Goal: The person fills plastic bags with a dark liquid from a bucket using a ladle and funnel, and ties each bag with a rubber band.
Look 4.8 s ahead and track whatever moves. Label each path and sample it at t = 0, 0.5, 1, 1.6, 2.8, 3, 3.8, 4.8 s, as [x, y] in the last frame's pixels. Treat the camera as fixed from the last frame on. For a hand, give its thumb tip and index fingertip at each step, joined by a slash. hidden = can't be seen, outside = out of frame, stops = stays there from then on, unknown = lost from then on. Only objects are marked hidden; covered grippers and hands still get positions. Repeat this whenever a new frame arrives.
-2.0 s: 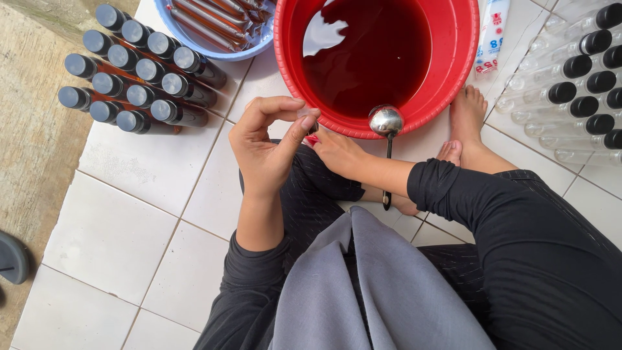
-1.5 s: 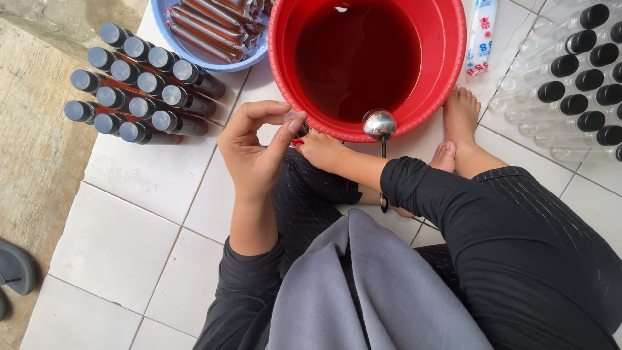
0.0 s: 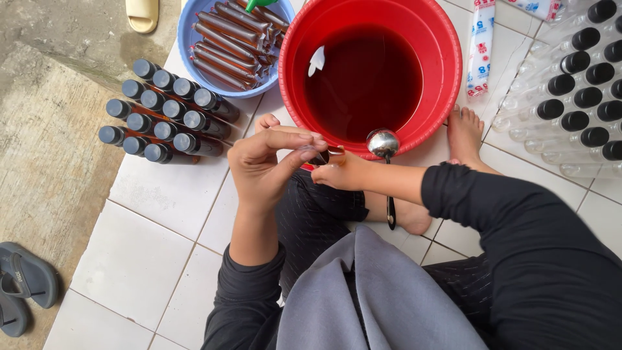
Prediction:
liquid-filled plastic tube bag: [319, 157] [342, 142] [401, 112] [394, 100] outside [401, 132] [572, 220] [415, 155]
red rubber band: hidden [425, 63] [395, 75] [409, 70] [468, 34] [480, 26] hidden hidden
left hand: [318, 150]/[312, 141] [372, 112]/[370, 111] [404, 102]/[403, 97] [389, 80]/[380, 84] [560, 107]/[528, 112] [468, 43]/[461, 44] [533, 55]/[505, 57] [481, 51]/[465, 55]
right hand: [313, 181]/[311, 179] [405, 58]/[403, 58] [395, 76]/[394, 79] [441, 30]/[444, 35] [430, 213]/[401, 177] [486, 36]/[496, 52] [414, 117]/[422, 127] [450, 60]/[438, 53]

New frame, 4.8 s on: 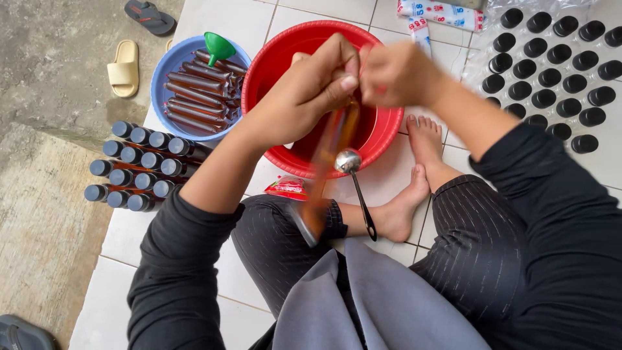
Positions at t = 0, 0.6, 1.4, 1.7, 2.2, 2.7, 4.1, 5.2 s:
liquid-filled plastic tube bag: [327, 165] [329, 86] [386, 112] [359, 115] [336, 146] [330, 142] [334, 162] [322, 149]
red rubber band: hidden [341, 107] [395, 62] [377, 77] [341, 114] [342, 122] hidden hidden
left hand: [350, 76]/[344, 80] [327, 91]/[324, 95] [374, 126]/[372, 130] [350, 126]/[347, 133] [330, 105]/[327, 112] [322, 132]/[322, 138] [295, 163]/[297, 161] [319, 144]/[296, 142]
right hand: [366, 82]/[353, 78] [373, 131]/[387, 123] [380, 56]/[401, 21] [368, 113]/[373, 8] [328, 130]/[338, 34] [337, 123]/[331, 78] [334, 159]/[301, 110] [327, 142]/[295, 96]

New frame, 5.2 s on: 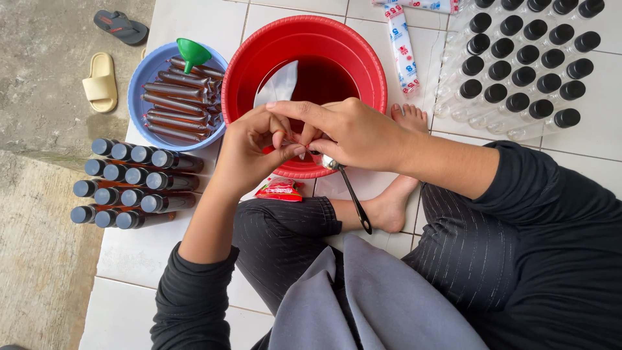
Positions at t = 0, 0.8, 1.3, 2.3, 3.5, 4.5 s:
liquid-filled plastic tube bag: [304, 154] [310, 172] [321, 168] [318, 203] [336, 136] [313, 172]
red rubber band: hidden [298, 133] [301, 151] [308, 195] [326, 108] [326, 137]
left hand: [302, 148]/[277, 148] [277, 129]/[274, 98] [311, 125]/[305, 112] [322, 202]/[321, 182] [325, 136]/[301, 92] [314, 153]/[311, 152]
right hand: [309, 145]/[270, 103] [311, 142]/[308, 128] [320, 147]/[320, 139] [309, 189]/[301, 176] [333, 112]/[311, 99] [329, 154]/[299, 111]

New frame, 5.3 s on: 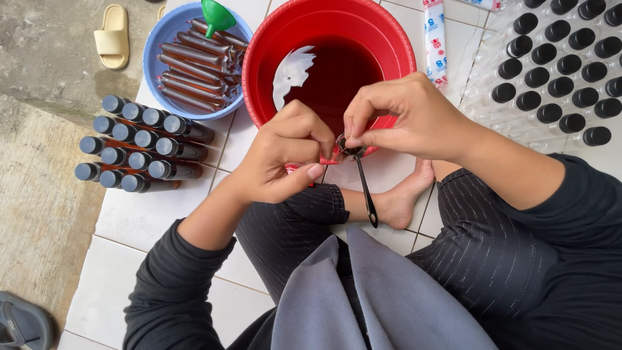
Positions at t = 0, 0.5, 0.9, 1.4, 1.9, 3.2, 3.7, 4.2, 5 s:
liquid-filled plastic tube bag: [348, 148] [332, 154] [340, 145] [351, 134] [359, 155] [370, 123] [364, 139] [350, 140] [357, 149]
red rubber band: [332, 126] [312, 129] [327, 119] [347, 86] [370, 100] [387, 76] [384, 89] [364, 98] [336, 110]
left hand: [321, 166]/[316, 173] [319, 141]/[324, 111] [349, 131]/[338, 93] [359, 106]/[355, 50] [368, 118]/[377, 78] [381, 123]/[349, 96] [370, 114]/[366, 82] [322, 123]/[322, 135] [342, 120]/[351, 94]
right hand: [347, 144]/[360, 142] [334, 147]/[342, 152] [338, 123]/[342, 126] [354, 102]/[363, 82] [358, 82]/[373, 87] [368, 95]/[368, 54] [368, 106]/[364, 70] [358, 118]/[379, 116] [348, 127]/[391, 143]

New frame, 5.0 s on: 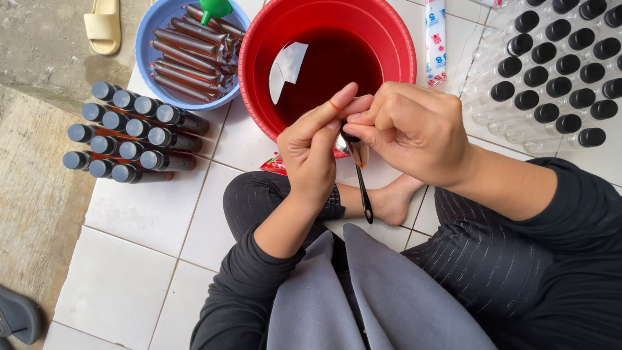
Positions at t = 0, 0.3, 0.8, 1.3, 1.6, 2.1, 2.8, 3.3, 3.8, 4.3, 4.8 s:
liquid-filled plastic tube bag: [356, 146] [345, 171] [347, 148] [356, 122] [369, 119] [382, 117] [385, 138] [376, 137] [331, 148] [186, 80] [186, 80]
red rubber band: [334, 105] [338, 110] [338, 91] [345, 89] [349, 95] [356, 105] [366, 121] [356, 117] hidden hidden hidden
red printed packet of rubber bands: [275, 165] [275, 165] [275, 165] [275, 165] [275, 165] [275, 165] [275, 165] [275, 165] [275, 165] [275, 165] [294, 165]
left hand: [341, 115]/[350, 88] [350, 118]/[347, 82] [357, 106]/[347, 60] [359, 102]/[352, 60] [357, 118]/[349, 77] [352, 121]/[358, 101] [355, 118]/[354, 115] [343, 114]/[339, 110] [316, 125]/[327, 121] [220, 88]/[197, 94] [295, 167]/[289, 159]
right hand: [347, 123]/[391, 140] [349, 122]/[388, 131] [355, 106]/[372, 79] [359, 106]/[356, 107] [354, 120]/[365, 116] [359, 120]/[360, 115] [348, 152]/[370, 97] [353, 166]/[358, 115] [337, 182]/[322, 133] [378, 134]/[369, 109] [392, 131]/[394, 127]

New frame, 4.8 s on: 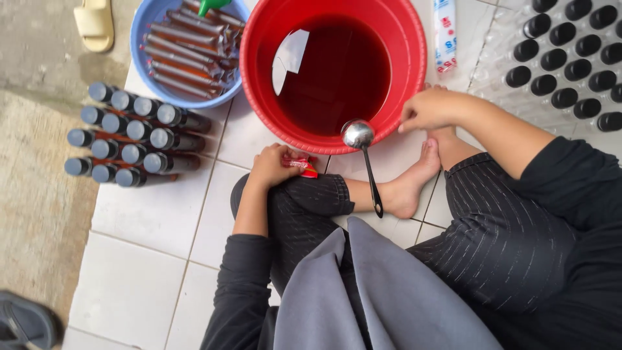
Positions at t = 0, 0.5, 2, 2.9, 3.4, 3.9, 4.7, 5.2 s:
red printed packet of rubber bands: [300, 166] [292, 164] [292, 164] [300, 161] [284, 159] [298, 160] [268, 156] [276, 161]
metal ladle with black handle: [367, 165] [367, 165] [367, 165] [386, 167] [404, 160] [436, 154] [398, 103] [381, 99]
empty clear plastic bag: hidden hidden [359, 166] [368, 158] [377, 155] [391, 146] [380, 123] [369, 118]
left hand: [301, 166]/[294, 158] [279, 135]/[278, 137] [354, 174]/[348, 171] [288, 169]/[273, 160] [255, 179]/[259, 168] [286, 184]/[278, 181] [254, 156]/[249, 153] [254, 168]/[255, 160]
right hand: [401, 126]/[402, 122] [463, 91]/[464, 90] [358, 171]/[360, 171] [364, 158]/[371, 162] [382, 143]/[389, 145] [407, 124]/[427, 124] [375, 111]/[377, 111] [363, 110]/[367, 108]

